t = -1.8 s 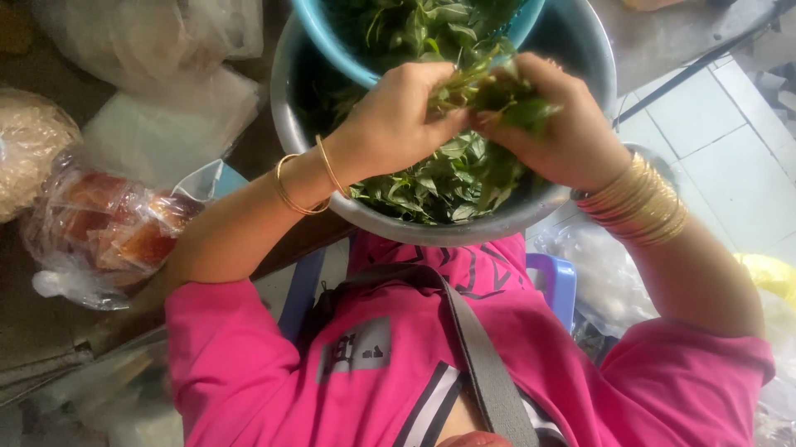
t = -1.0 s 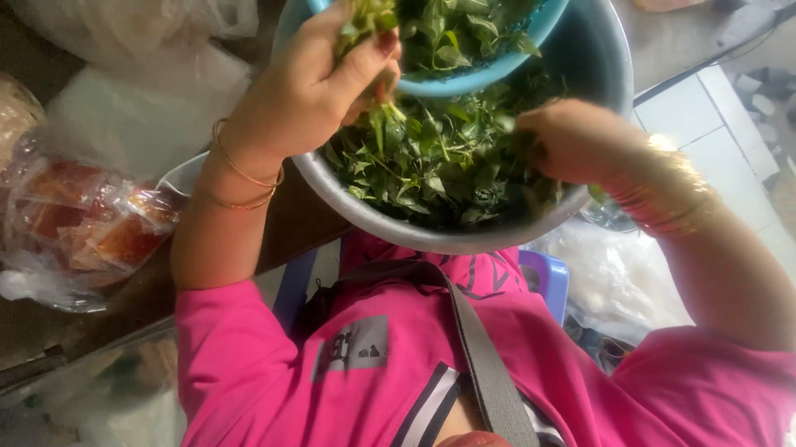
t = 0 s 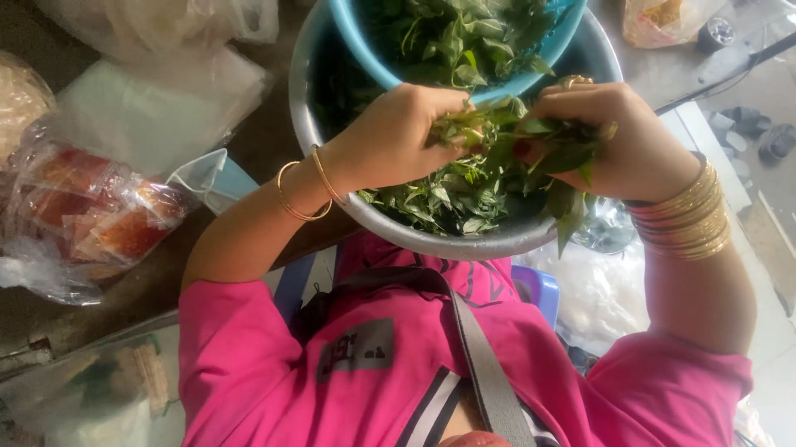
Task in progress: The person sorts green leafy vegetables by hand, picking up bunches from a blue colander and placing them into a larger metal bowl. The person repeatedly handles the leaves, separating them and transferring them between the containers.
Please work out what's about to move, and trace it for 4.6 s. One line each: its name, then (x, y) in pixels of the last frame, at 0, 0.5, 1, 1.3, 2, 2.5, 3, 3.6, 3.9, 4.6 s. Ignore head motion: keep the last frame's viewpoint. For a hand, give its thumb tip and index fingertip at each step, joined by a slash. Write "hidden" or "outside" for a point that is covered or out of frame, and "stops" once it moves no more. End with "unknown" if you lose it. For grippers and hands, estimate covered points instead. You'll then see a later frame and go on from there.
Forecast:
bunch of green leafy stems: (455, 127) (457, 118) (431, 79) (440, 76) (391, 39) (441, 130) (439, 121) (443, 81) (452, 99) (393, 68)
handful of green leaves: (555, 149) (538, 147) (518, 137) (527, 142) (517, 170) (547, 159) (493, 158) (533, 138) (527, 126) (533, 141)
left hand: (477, 148)/(477, 136) (464, 126)/(465, 123) (470, 107)/(479, 98) (485, 111)/(484, 102) (401, 51)/(428, 58) (440, 141)/(439, 136) (429, 136)/(424, 119) (466, 113)/(459, 114) (476, 124)/(481, 119) (456, 97)/(450, 82)
right hand: (521, 165)/(521, 137) (503, 143)/(513, 131) (482, 118)/(488, 87) (487, 123)/(498, 117) (512, 173)/(502, 154) (517, 156)/(515, 146) (490, 165)/(483, 126) (509, 121)/(490, 98) (498, 116)/(492, 114) (525, 104)/(513, 116)

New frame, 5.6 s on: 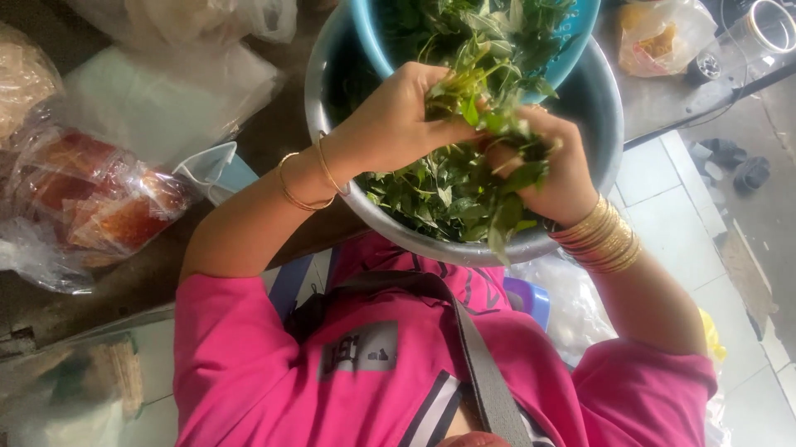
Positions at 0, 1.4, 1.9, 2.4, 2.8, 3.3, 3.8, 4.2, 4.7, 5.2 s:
bunch of green leafy stems: (458, 92) (383, 19) (476, 91) hidden hidden hidden hidden hidden hidden hidden
bundle of green herb sprigs: hidden hidden hidden hidden hidden (559, 145) (550, 169) (596, 150) (594, 144) (605, 153)
left hand: (488, 132)/(487, 125) (401, 46)/(363, 56) (479, 106)/(478, 126) (536, 162)/(547, 138) (460, 212)/(450, 218) (450, 213)/(445, 224) (514, 170)/(511, 166) (567, 160)/(565, 162) (573, 126)/(561, 126) (608, 117)/(611, 117)

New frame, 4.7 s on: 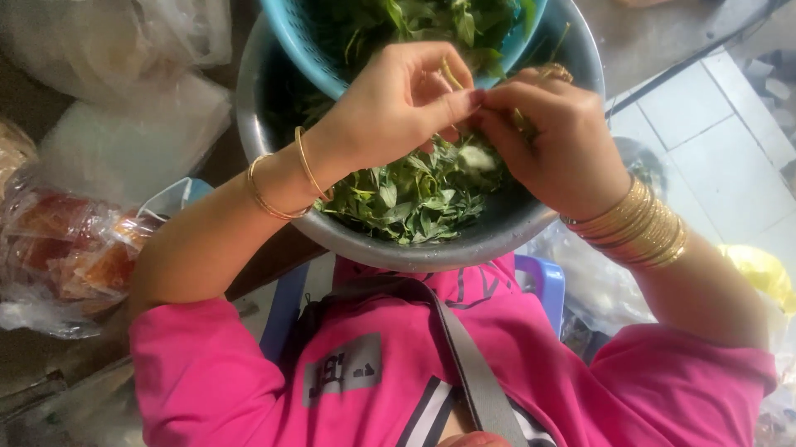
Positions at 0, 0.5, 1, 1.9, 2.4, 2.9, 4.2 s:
bundle of green herb sprigs: (515, 119) (543, 123) (592, 97) (526, 140) (500, 151) (481, 143) (489, 137)
left hand: (480, 105)/(470, 107) (516, 88)/(517, 89) (487, 160)/(494, 168) (423, 172)/(416, 168) (402, 96)/(391, 101) (455, 124)/(462, 81) (505, 124)/(517, 81)
right hand: (474, 115)/(479, 107) (536, 86)/(529, 94) (611, 54)/(601, 57) (503, 134)/(490, 132) (468, 187)/(461, 145) (462, 143)/(451, 127) (466, 132)/(458, 135)

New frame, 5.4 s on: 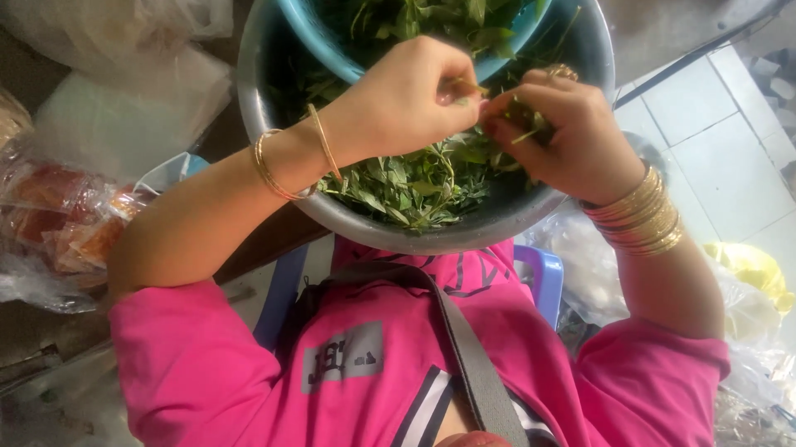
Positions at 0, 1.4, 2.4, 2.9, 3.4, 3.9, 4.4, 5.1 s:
bundle of green herb sprigs: (522, 129) (503, 150) (569, 114) (537, 107) (662, 71) (611, 83) (595, 88) (552, 120)
left hand: (481, 103)/(459, 118) (450, 129)/(439, 135) (397, 50)/(389, 68) (525, 55)/(496, 68) (545, 137)/(509, 120) (441, 175)/(449, 177) (434, 128)/(437, 135) (442, 123)/(440, 125)
right hand: (491, 122)/(486, 111) (485, 143)/(466, 139) (540, 109)/(539, 134) (514, 87)/(521, 83) (663, 58)/(665, 41) (639, 31)/(575, 102) (575, 68)/(566, 71) (512, 119)/(527, 111)

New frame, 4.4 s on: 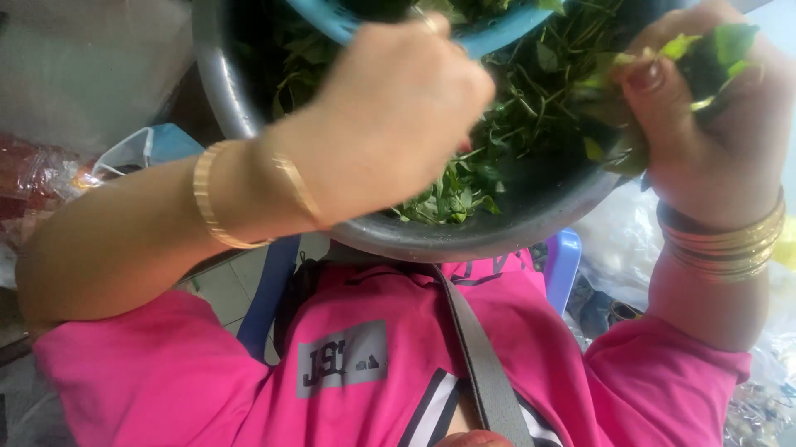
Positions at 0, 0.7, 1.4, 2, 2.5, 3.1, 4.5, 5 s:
bundle of green herb sprigs: (672, 82) (602, 123) (613, 132) (718, 109) (708, 121) (612, 127) (728, 52) (561, 105)
left hand: (446, 112)/(450, 121) (455, 121)/(453, 121) (495, 96)/(495, 92) (534, 70)/(536, 67) (469, 113)/(474, 110) (504, 103)/(465, 70) (401, 126)/(387, 143) (481, 127)/(490, 135)
right hand: (649, 54)/(632, 51) (549, 117)/(571, 107) (565, 141)/(584, 147) (679, 78)/(664, 68) (623, 110)/(677, 137) (549, 115)/(539, 111) (663, 53)/(706, 25) (492, 113)/(491, 89)

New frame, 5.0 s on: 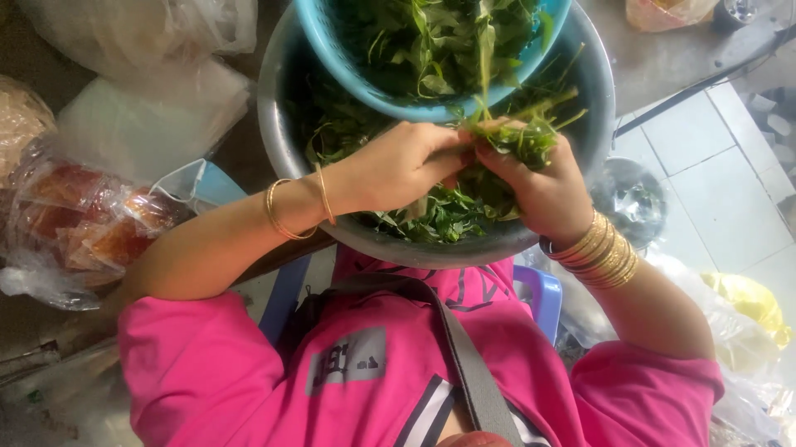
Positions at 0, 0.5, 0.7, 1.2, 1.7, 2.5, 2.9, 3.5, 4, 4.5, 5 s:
bundle of green herb sprigs: (522, 139) (557, 141) (577, 128) (638, 125) (543, 167) (550, 133) (570, 126) (630, 143) (625, 148) (532, 156) (532, 166)
left hand: (467, 150)/(474, 162) (518, 126)/(504, 125) (517, 114)/(520, 105) (472, 159)/(477, 170) (485, 160)/(485, 157) (482, 160)/(466, 156) (492, 128)/(485, 122) (570, 62)/(569, 55) (478, 153)/(474, 153) (485, 149)/(510, 122) (500, 88)/(510, 37)
right hand: (475, 144)/(473, 129) (523, 134)/(518, 143) (550, 134)/(559, 118) (644, 98)/(627, 107) (516, 180)/(516, 147) (540, 138)/(521, 128) (537, 135)/(543, 107) (583, 145)/(606, 127) (585, 141)/(600, 136) (525, 170)/(519, 125) (523, 177)/(514, 147)

